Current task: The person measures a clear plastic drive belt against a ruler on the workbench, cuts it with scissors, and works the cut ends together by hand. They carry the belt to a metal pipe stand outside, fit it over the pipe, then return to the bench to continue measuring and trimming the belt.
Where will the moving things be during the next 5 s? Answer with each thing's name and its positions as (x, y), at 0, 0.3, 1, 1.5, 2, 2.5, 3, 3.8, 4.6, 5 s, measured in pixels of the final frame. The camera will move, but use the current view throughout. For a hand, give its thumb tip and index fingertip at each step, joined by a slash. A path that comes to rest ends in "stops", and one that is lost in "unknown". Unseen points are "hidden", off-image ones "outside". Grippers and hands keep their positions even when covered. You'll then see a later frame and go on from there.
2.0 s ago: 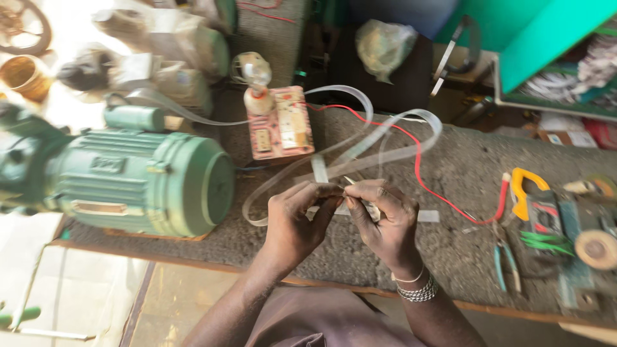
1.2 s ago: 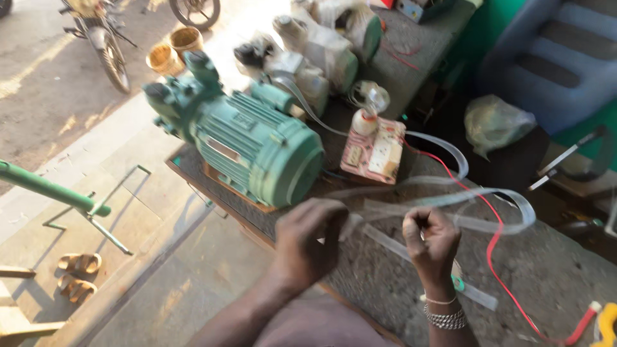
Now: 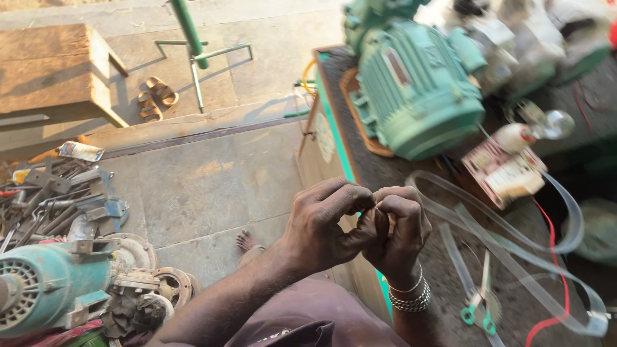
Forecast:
short folded translucent plastic strip: (343, 189) (292, 155) (138, 80) outside (125, 3) (173, 57) outside (190, 14) (180, 7) (182, 5)
left hand: (367, 210)/(366, 202) (234, 119)/(228, 112) (108, 59)/(106, 47) (76, 7)/outside outside outside outside outside outside outside
right hand: (372, 201)/(384, 203) (322, 119)/(333, 121) (121, 68)/(112, 46) (82, 4)/outside (137, 3)/outside (187, 49)/(190, 46) outside outside outside outside

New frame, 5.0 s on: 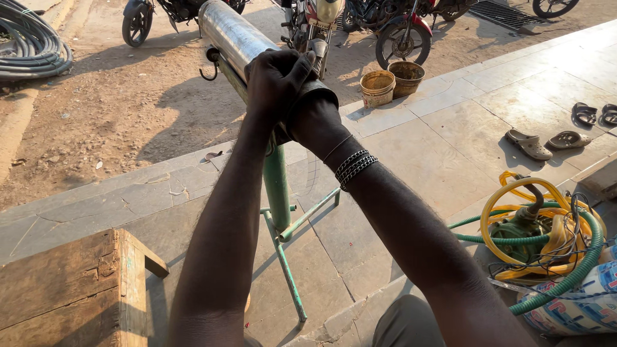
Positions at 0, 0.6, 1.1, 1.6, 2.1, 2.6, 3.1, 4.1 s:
short folded translucent plastic strip: (314, 172) (320, 166) (325, 161) (325, 159) (325, 164) (335, 169) hidden hidden
right hand: (282, 112)/(287, 101) (295, 112)/(301, 98) (299, 112)/(299, 102) (294, 111)/(295, 102) (293, 115)/(294, 106) (296, 117)/(296, 112) (297, 118)/(298, 110) (302, 121)/(304, 115)

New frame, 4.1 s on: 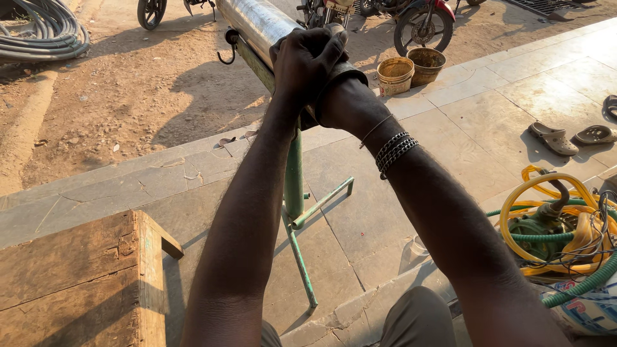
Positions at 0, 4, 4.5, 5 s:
right hand: (324, 106)/(325, 101) (289, 172)/(297, 117) (286, 179)/(293, 135) (300, 167)/(299, 128)

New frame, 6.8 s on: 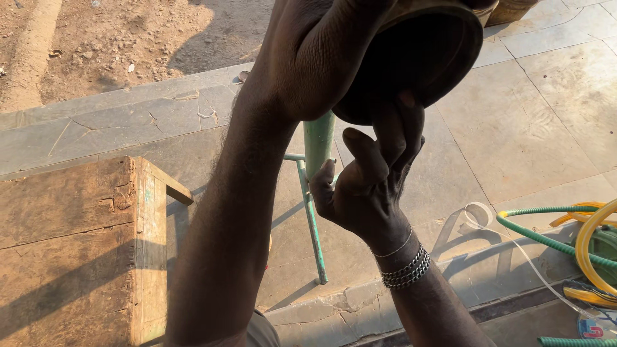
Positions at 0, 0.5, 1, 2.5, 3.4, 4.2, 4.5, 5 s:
left hand: (355, 1)/(394, 9) outside (272, 25)/(280, 21) (353, 112)/(349, 97) outside unknown
right hand: (328, 153)/(353, 124) (415, 106)/(445, 69) (353, 173)/(389, 121) (427, 303)/(438, 288) outside unknown

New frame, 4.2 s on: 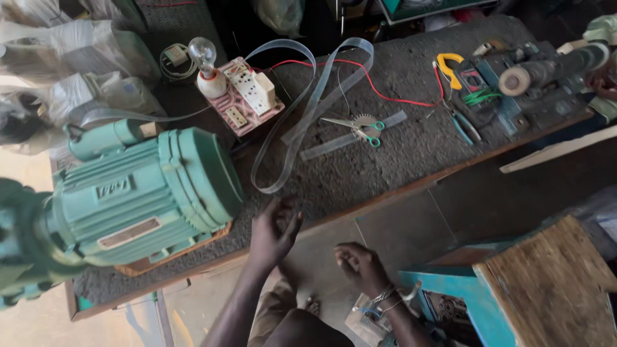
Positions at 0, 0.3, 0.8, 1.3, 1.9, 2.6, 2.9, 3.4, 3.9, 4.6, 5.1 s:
short flat translucent plastic strip: (349, 138) (349, 138) (341, 154) (455, 42) (341, 102) (339, 100) (341, 101) (344, 101) (334, 112) (303, 127) (297, 127)
long translucent plastic strip: (294, 135) (294, 135) (297, 127) (330, 76) (293, 87) (290, 105) (287, 109) (288, 110) (300, 127) (292, 148) (291, 152)
left hand: (297, 217)/(290, 199) (298, 156)/(281, 130) (277, 148)/(275, 141) (323, 101)/(320, 92) (328, 93)/(328, 94) (318, 85)/(322, 88) (324, 85)/(323, 84) (324, 86)/(327, 87) (280, 89)/(284, 89) (220, 108)/(225, 109) (216, 118)/(219, 116)
right hand: (340, 259)/(337, 248) (380, 185)/(381, 174) (389, 132)/(390, 120) (471, 45)/(468, 43) (337, 91)/(337, 82) (348, 115)/(349, 107) (349, 115)/(349, 106) (352, 113)/(353, 108) (360, 125)/(355, 123) (375, 135)/(369, 133) (370, 126)/(365, 126)

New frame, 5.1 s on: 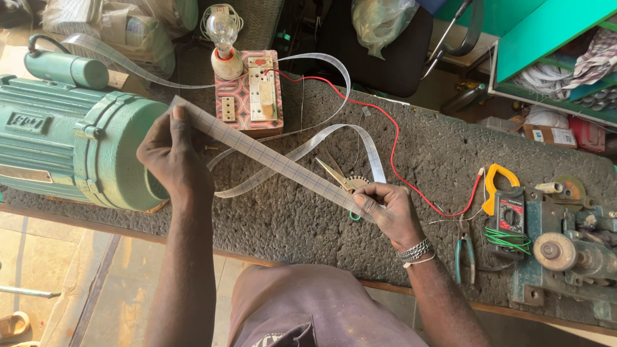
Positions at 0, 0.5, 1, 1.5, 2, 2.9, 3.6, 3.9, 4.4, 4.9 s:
short flat translucent plastic strip: (273, 160) (322, 189) (346, 196) (310, 169) (307, 167) (299, 160) (308, 168) stops
long translucent plastic strip: (260, 177) (268, 168) (281, 164) (298, 155) (300, 152) stops
green-handled scissors: (346, 185) (346, 185) (346, 185) (349, 190) (350, 191) (356, 217) (337, 209) stops
left hand: (178, 112)/(189, 109) (330, 184)/(320, 175) (336, 194)/(329, 203) (301, 173)/(296, 187) (299, 169)/(292, 185) (294, 163)/(287, 180) (302, 171)/(291, 183) stops
right hand: (357, 199)/(355, 195) (343, 186)/(341, 180) (348, 190)/(345, 181) (355, 211)/(359, 203) (370, 213)/(368, 195) (367, 259)/(354, 241) (343, 250)/(337, 230) stops

